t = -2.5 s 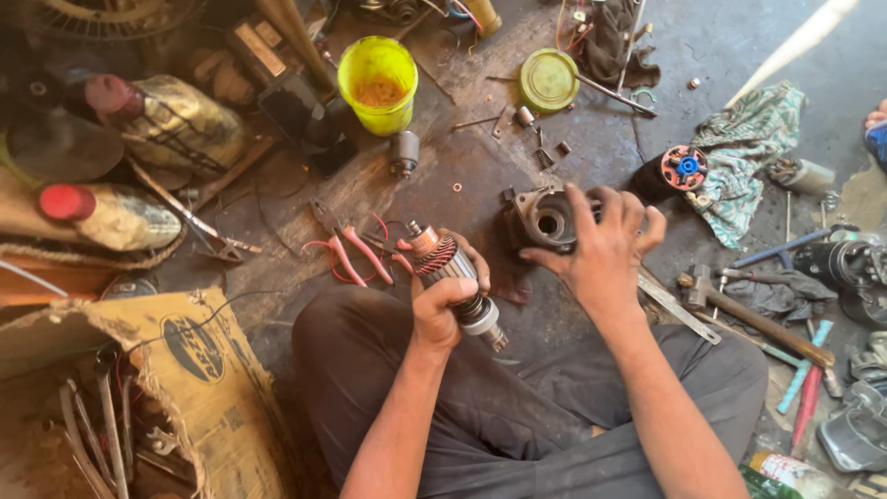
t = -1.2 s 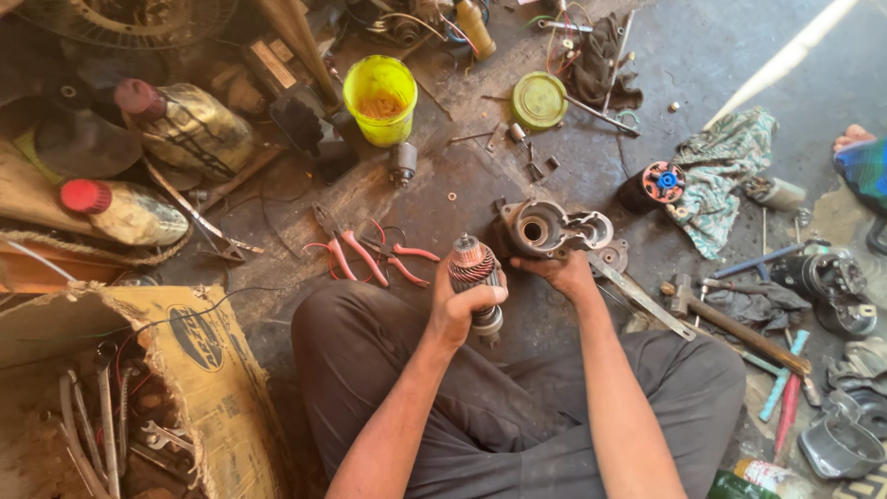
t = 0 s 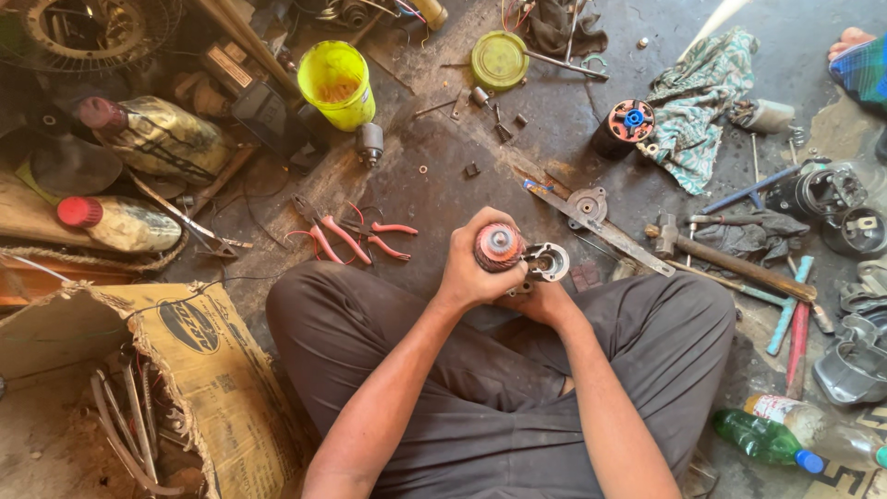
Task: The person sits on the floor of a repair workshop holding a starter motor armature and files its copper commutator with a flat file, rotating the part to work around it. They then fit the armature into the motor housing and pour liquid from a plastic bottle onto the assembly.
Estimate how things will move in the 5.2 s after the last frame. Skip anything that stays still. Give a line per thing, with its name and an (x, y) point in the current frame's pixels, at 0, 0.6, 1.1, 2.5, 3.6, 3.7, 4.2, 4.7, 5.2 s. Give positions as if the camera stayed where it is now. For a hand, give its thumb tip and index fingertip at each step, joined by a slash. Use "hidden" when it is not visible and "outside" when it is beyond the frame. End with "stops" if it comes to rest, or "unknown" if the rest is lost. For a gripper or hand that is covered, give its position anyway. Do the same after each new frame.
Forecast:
starter motor armature: (499, 249) (503, 262) (425, 250) (424, 241) (430, 244) (426, 247) (516, 169) (546, 193) (558, 185)
cast metal motor housing: (532, 266) (532, 267) (512, 261) (487, 256) stops
small yellow plastic oil bottle: (430, 11) (430, 11) (430, 11) (430, 11) (499, 23) (537, 38) outside (762, 177) (727, 183)
left hand: (522, 262)/(512, 233) (525, 271)/(514, 240) (413, 245)/(423, 216) (436, 244)/(433, 215) (425, 243)/(425, 220) (414, 241)/(425, 222) (501, 124)/(501, 120) (531, 148)/(534, 153) (551, 140)/(557, 143)
right hand: (499, 297)/(503, 274) (535, 300)/(551, 266) (527, 304)/(568, 241) (415, 116)/(393, 83) (492, 45)/(494, 5) (535, 61)/(535, 21) outside (765, 193)/(811, 153) (729, 186)/(771, 157)

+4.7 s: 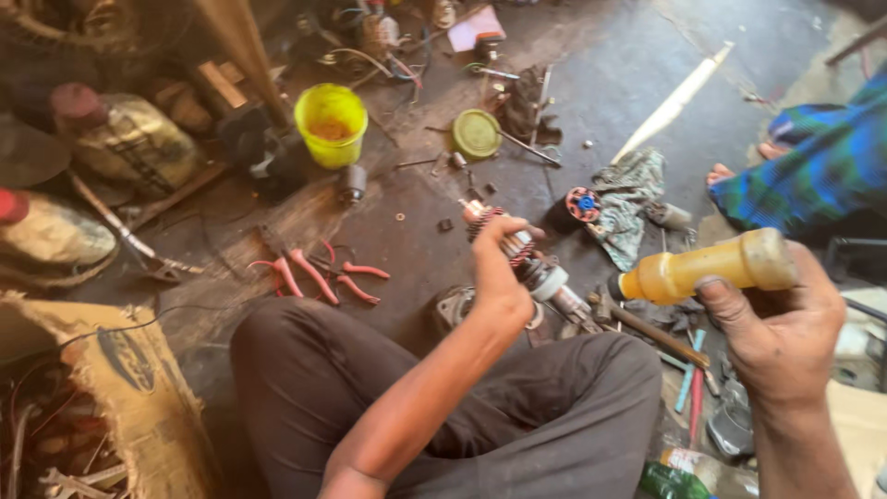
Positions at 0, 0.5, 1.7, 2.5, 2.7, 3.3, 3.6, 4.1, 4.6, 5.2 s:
starter motor armature: (524, 259) (537, 253) (540, 258) (536, 254) (522, 244) (503, 247) (515, 255) (520, 254) stops
small yellow plastic oil bottle: (704, 270) (677, 271) (668, 272) (656, 266) (633, 275) (578, 267) stops
left hand: (516, 219)/(516, 223) (536, 215)/(539, 218) (539, 220)/(538, 221) (535, 216)/(535, 217) (519, 209)/(517, 212) (503, 210)/(498, 212) (519, 219)/(517, 221) (527, 224)/(524, 226) stops
right hand: (708, 283)/(735, 258) (683, 274)/(709, 256) (663, 279)/(697, 254) (666, 267)/(683, 252) (652, 269)/(640, 265) (569, 303)/(588, 287) (566, 296)/(574, 284) (570, 302)/(579, 291) (552, 314)/(571, 303) (563, 307)/(575, 296)

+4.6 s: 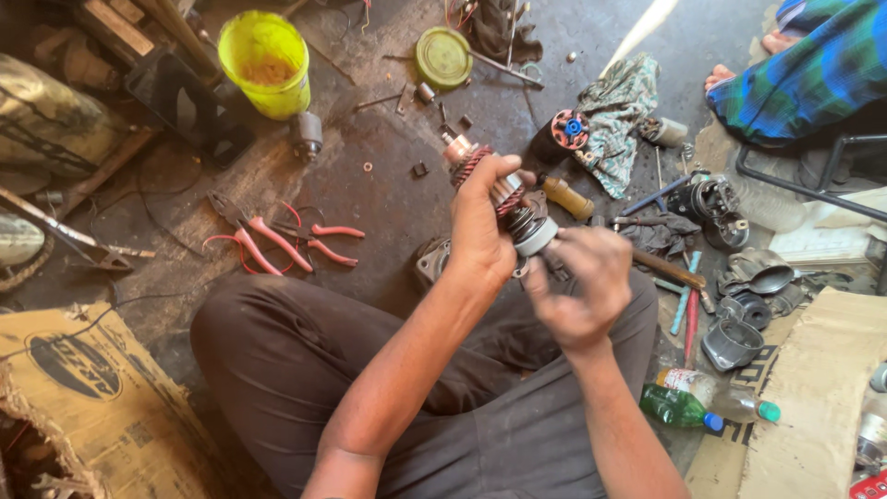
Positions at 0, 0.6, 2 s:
starter motor armature: (504, 195) (504, 197) (299, 239)
left hand: (508, 160)/(507, 164) (507, 163)/(503, 166) (276, 230)/(301, 217)
right hand: (538, 257)/(558, 244) (550, 248)/(563, 235) (613, 150)/(654, 122)

